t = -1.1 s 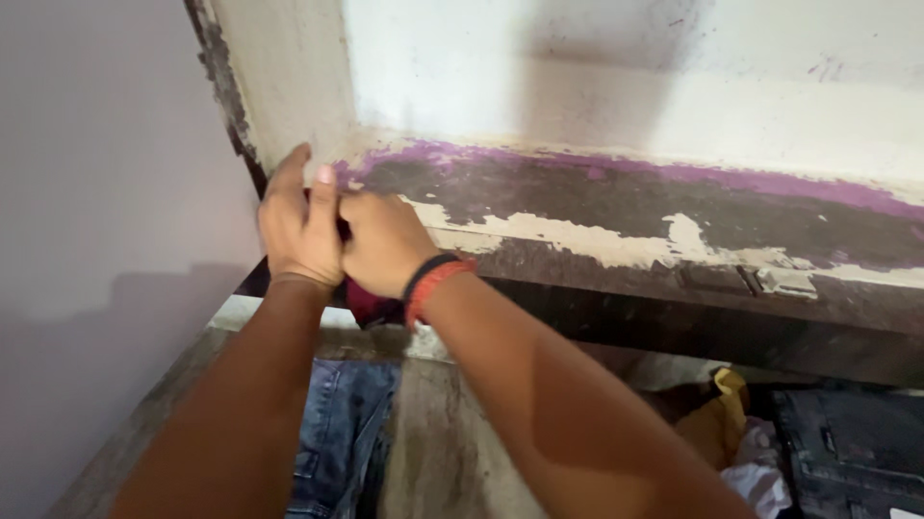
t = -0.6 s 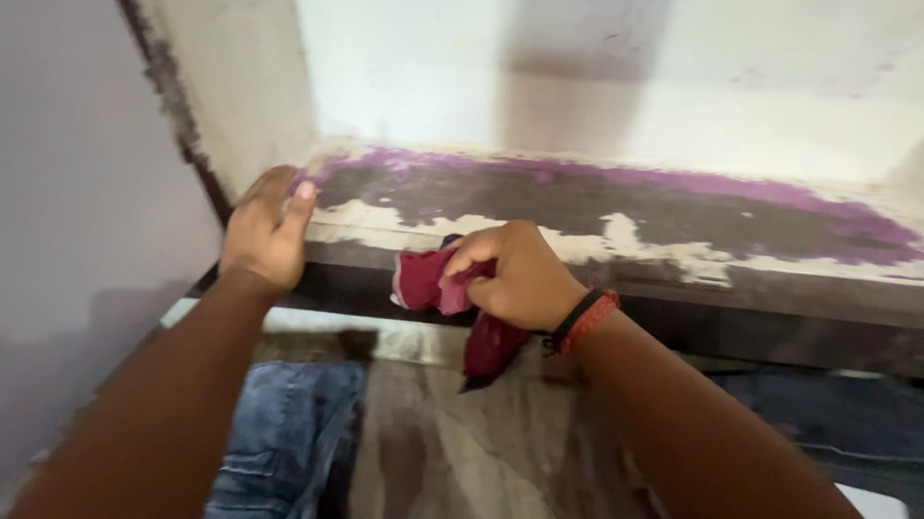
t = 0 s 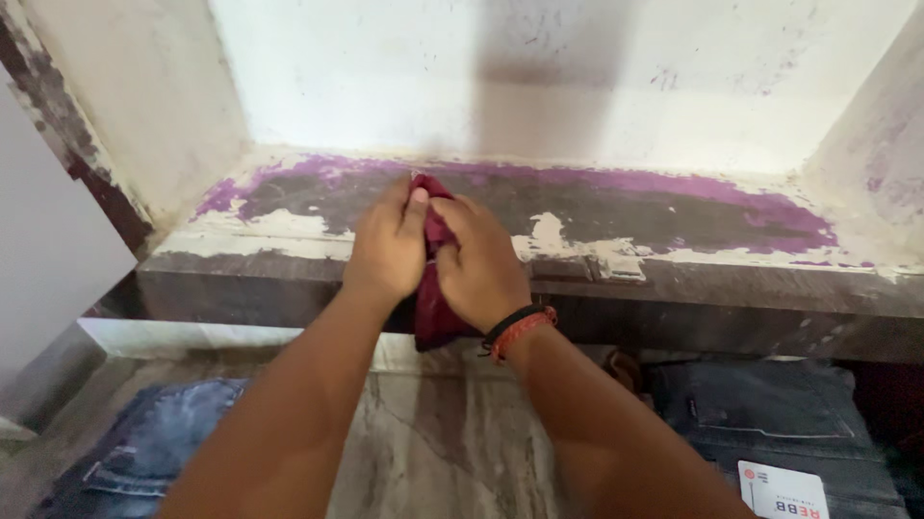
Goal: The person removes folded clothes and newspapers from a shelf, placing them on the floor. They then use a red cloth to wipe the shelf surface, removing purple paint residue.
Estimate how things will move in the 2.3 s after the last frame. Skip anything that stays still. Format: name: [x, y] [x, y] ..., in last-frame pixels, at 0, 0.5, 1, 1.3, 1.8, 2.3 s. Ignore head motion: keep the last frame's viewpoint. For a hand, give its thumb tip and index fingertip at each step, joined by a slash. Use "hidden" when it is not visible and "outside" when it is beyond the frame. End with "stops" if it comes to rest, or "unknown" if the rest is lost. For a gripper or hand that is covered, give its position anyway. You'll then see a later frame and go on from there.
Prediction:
dark red cloth: [432, 267] [456, 243] [476, 246] [474, 277] [496, 479] outside
left hand: [421, 198]/[411, 179] [430, 201]/[425, 201] [438, 216]/[443, 208] [432, 263]/[438, 237] [460, 385]/[463, 366] [412, 254]/[433, 264]
right hand: [451, 242]/[436, 205] [434, 272]/[428, 255] [443, 278]/[431, 262] [448, 305]/[432, 294] [480, 397]/[468, 377] [527, 268]/[501, 261]

